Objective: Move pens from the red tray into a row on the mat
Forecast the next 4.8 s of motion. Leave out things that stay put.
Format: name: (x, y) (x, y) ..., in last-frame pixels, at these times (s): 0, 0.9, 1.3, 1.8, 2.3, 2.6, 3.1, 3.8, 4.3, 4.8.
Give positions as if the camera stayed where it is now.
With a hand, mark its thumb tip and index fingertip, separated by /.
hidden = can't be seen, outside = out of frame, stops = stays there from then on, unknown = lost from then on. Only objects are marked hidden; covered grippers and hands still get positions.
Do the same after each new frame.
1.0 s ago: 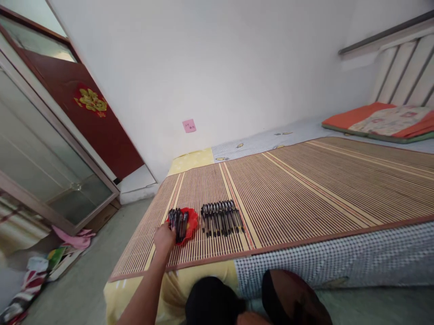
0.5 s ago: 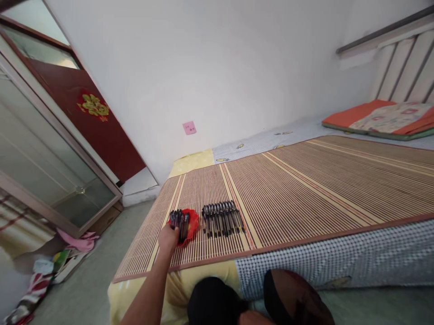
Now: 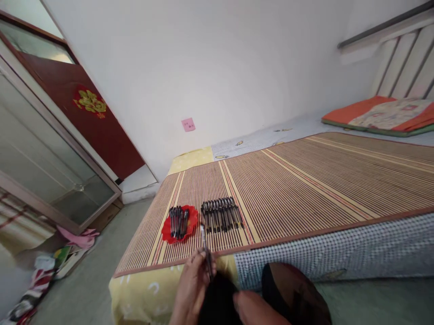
black gel pen: (207, 254) (247, 278) (240, 277) (242, 282) (241, 294) (243, 294) (241, 301) (223, 293) (234, 273) (241, 244)
clear and black pen cap: hidden (251, 249) (247, 259) (254, 262) (254, 263) (253, 263) (254, 263) (263, 258) (265, 253) (252, 232)
thin pen refill with metal tip: hidden hidden hidden hidden hidden hidden hidden (247, 275) (255, 265) (249, 253)
left hand: (207, 251)/(206, 253) (248, 279)/(245, 291) (245, 279)/(241, 282) (245, 279)/(243, 292) (241, 277)/(242, 293) (243, 279)/(240, 292) (242, 281)/(245, 297) (233, 288)/(234, 301) (236, 270)/(244, 287) (247, 242)/(250, 239)

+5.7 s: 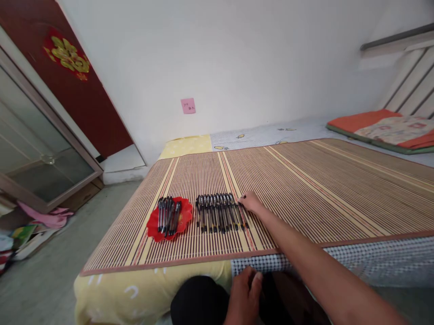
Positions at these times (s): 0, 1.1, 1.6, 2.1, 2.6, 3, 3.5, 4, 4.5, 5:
clear and black pen cap: (244, 197) (246, 199) (256, 221) (252, 262) (246, 257) (247, 196) (235, 195) stops
left hand: (260, 270)/(256, 288) (258, 270)/(256, 285) (251, 261)/(254, 276) (250, 267)/(251, 268) (252, 265)/(243, 264) (255, 265)/(248, 267) (254, 262)/(248, 268) (255, 263)/(250, 270) (253, 264)/(251, 270) (259, 269)/(256, 277)
right hand: (238, 200)/(241, 202) (243, 203)/(239, 198) (249, 212)/(245, 206) (250, 250)/(242, 239) (248, 258)/(245, 259) (249, 197)/(246, 194) (238, 195)/(237, 195) (239, 196)/(238, 198) (239, 194)/(239, 197) (248, 223)/(243, 225)

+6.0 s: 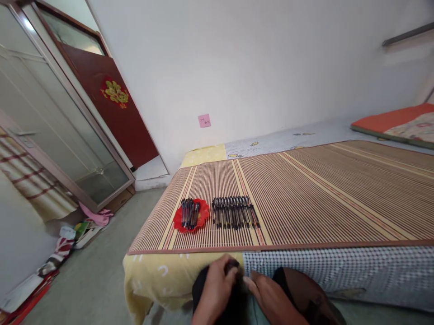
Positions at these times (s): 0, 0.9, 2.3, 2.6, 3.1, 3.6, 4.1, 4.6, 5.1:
black gel pen: (183, 212) (184, 206) (274, 303) (280, 307) (273, 303) (263, 309) (275, 323) (278, 321) (274, 320)
clear and black pen cap: hidden hidden (275, 281) (283, 285) (389, 260) (295, 295) (295, 290) (291, 289) (290, 290)
left hand: (233, 270)/(237, 270) (191, 214)/(189, 216) (277, 304)/(272, 310) (287, 305)/(278, 305) (280, 312)/(276, 307) (271, 307)/(261, 295) (272, 303)/(275, 319) (276, 311)/(279, 319) (269, 306)/(281, 324)

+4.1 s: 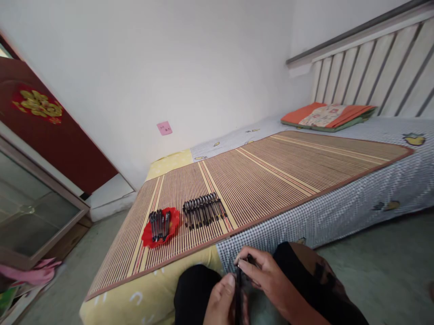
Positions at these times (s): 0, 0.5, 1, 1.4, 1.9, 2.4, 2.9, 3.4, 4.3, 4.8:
black gel pen: (238, 293) (239, 284) (236, 284) (238, 289) (244, 301) (235, 281) (231, 282) (235, 282) (222, 236) (217, 216)
clear and black pen cap: (250, 259) (248, 260) (247, 260) (250, 258) (274, 241) (267, 244) (264, 241) (260, 246) (248, 243) (231, 216)
thin pen refill with metal tip: hidden hidden hidden hidden (257, 260) (254, 266) (248, 266) (247, 271) (254, 276) (235, 236)
left hand: (235, 278)/(243, 292) (239, 283)/(246, 290) (234, 282)/(246, 293) (236, 284)/(245, 304) (241, 290)/(248, 315) (251, 287)/(247, 296) (247, 285)/(242, 298) (247, 284)/(254, 302) unknown
right hand: (237, 261)/(240, 270) (238, 264)/(237, 273) (238, 263)/(235, 275) (240, 259)/(236, 271) (264, 233)/(261, 232) (258, 238)/(256, 240) (252, 241)/(250, 247) (248, 246)/(245, 253) (236, 243)/(238, 250) (224, 214)/(224, 218)

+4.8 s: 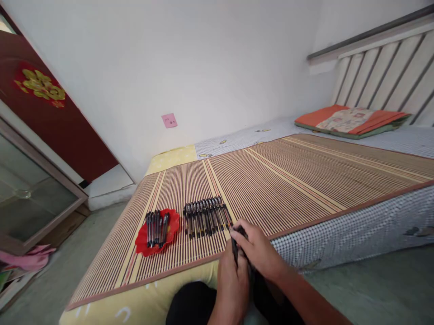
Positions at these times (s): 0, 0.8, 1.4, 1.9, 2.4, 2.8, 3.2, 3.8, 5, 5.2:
black gel pen: (235, 250) (228, 213) (227, 208) stops
clear and black pen cap: (241, 231) (231, 200) (233, 200) (235, 195) (228, 194) (212, 210) (201, 226) (225, 193) (223, 199) (223, 198)
thin pen refill with metal tip: (248, 262) (229, 216) stops
left hand: (243, 250)/(238, 236) (259, 263)/(260, 270) unknown
right hand: (233, 229)/(233, 233) (228, 201)/(229, 203) (230, 201)/(231, 203) (234, 197)/(230, 195) (228, 193)/(226, 189) (209, 209)/(208, 205) (199, 224)/(199, 221) (226, 193)/(223, 192) (225, 197)/(223, 198) (226, 197)/(223, 198)

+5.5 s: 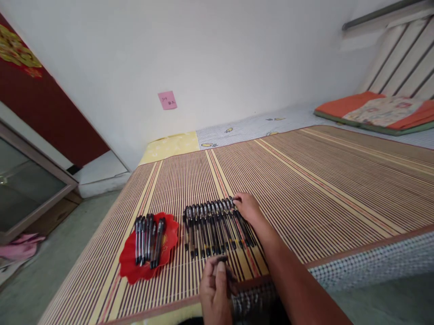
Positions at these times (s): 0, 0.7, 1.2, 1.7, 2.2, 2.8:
left hand: (222, 259)/(225, 259) (224, 260)/(227, 259) (264, 282)/(265, 256) (273, 280)/(262, 246) (272, 279)/(261, 247) (267, 279)/(260, 247)
right hand: (235, 200)/(232, 202) (237, 199)/(230, 197) (245, 210)/(244, 212) (239, 212)/(238, 213) stops

